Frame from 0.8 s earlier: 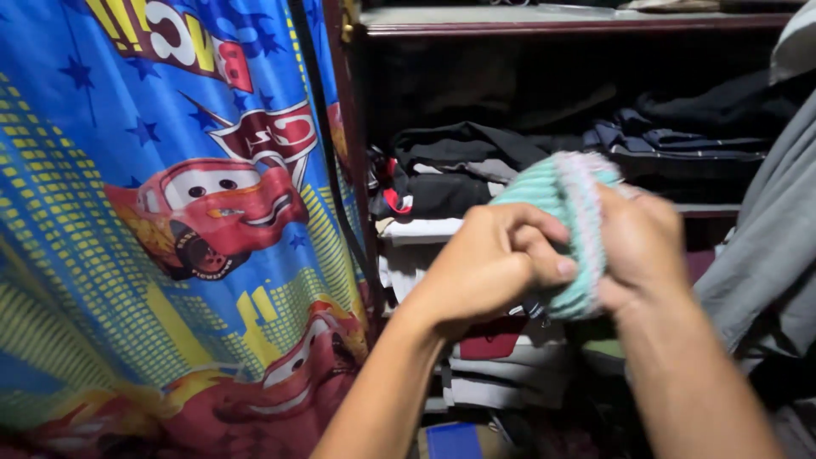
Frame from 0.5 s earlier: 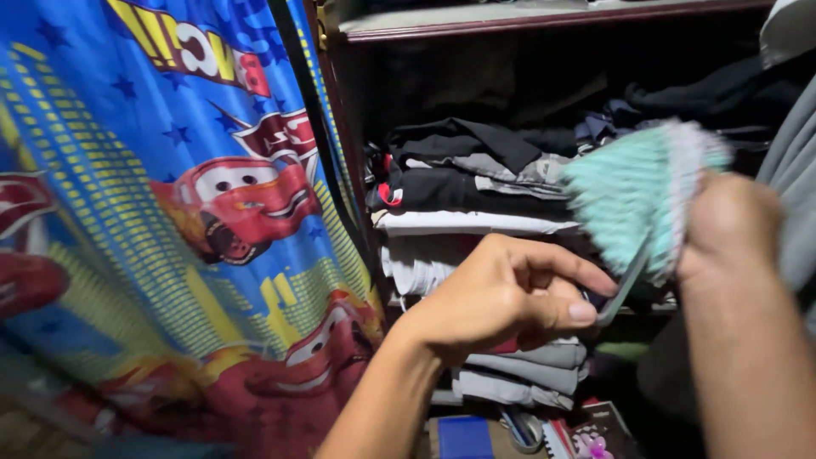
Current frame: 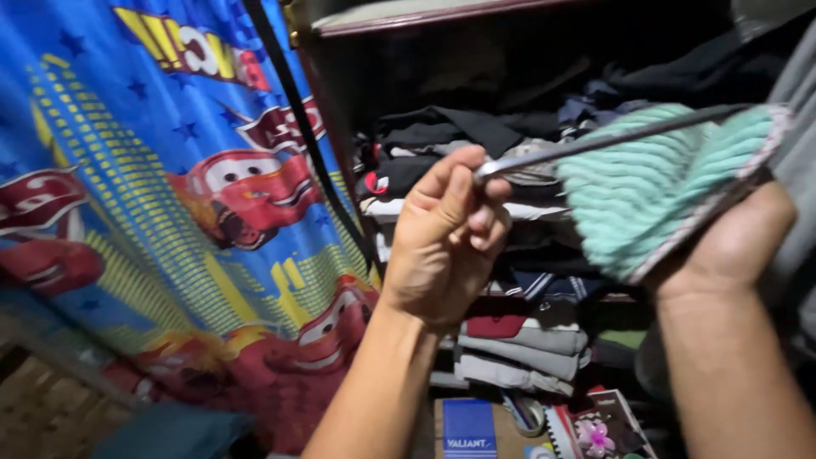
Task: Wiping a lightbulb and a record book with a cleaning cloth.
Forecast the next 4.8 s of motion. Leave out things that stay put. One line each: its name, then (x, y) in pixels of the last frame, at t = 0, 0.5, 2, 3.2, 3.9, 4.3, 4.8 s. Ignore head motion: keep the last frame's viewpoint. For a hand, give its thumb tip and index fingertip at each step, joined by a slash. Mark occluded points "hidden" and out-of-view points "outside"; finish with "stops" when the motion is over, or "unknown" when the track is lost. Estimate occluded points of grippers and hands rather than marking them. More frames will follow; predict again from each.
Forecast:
mint green ribbed cleaning cloth: (663, 185) (567, 147) (540, 155) (547, 204) (508, 189) (509, 187) (521, 183)
thin metal rod: (612, 139) (555, 147) (485, 77) (498, 228) (471, 216) hidden hidden
left hand: (455, 176)/(475, 155) (512, 159)/(535, 144) (410, 135)/(422, 180) (475, 243)/(481, 236) (467, 226)/(466, 209) (484, 219)/(480, 216) (483, 235)/(484, 217)
right hand: (744, 139)/(675, 110) (629, 103)/(575, 83) (586, 107)/(550, 87) (587, 161)/(572, 160) (525, 176)/(514, 177) (535, 182)/(513, 185) (545, 186)/(533, 184)

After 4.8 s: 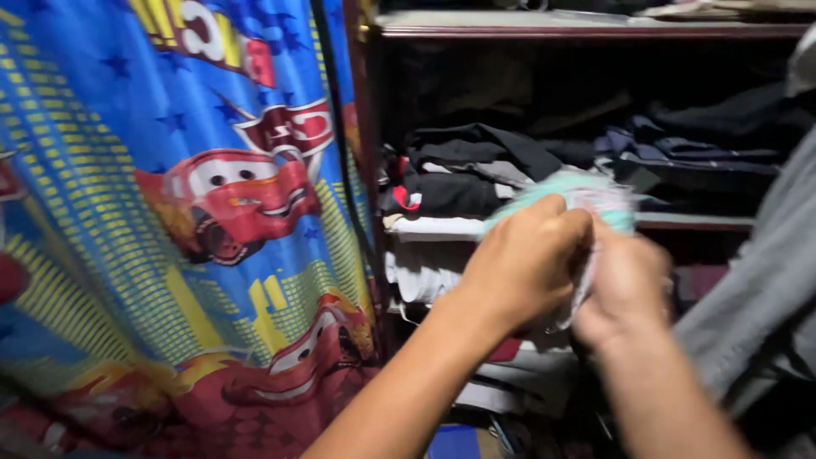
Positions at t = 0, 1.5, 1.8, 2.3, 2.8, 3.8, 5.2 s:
mint green ribbed cleaning cloth: (576, 201) (559, 211) (593, 225) (579, 206) (663, 245) (628, 235) (634, 230)
thin metal rod: hidden (536, 228) (556, 224) (566, 221) (662, 262) (631, 224) (626, 264)
left hand: (568, 256)/(576, 239) (533, 247)/(535, 230) (529, 245)/(533, 225) (572, 227)/(572, 209) (640, 292)/(639, 263) (626, 232)/(603, 233) (603, 270)/(579, 266)
right hand: (604, 207)/(588, 203) (578, 183)/(566, 176) (642, 188)/(617, 187) (626, 205)/(592, 199) (722, 211)/(693, 204) (649, 223)/(619, 220) (679, 195)/(661, 195)

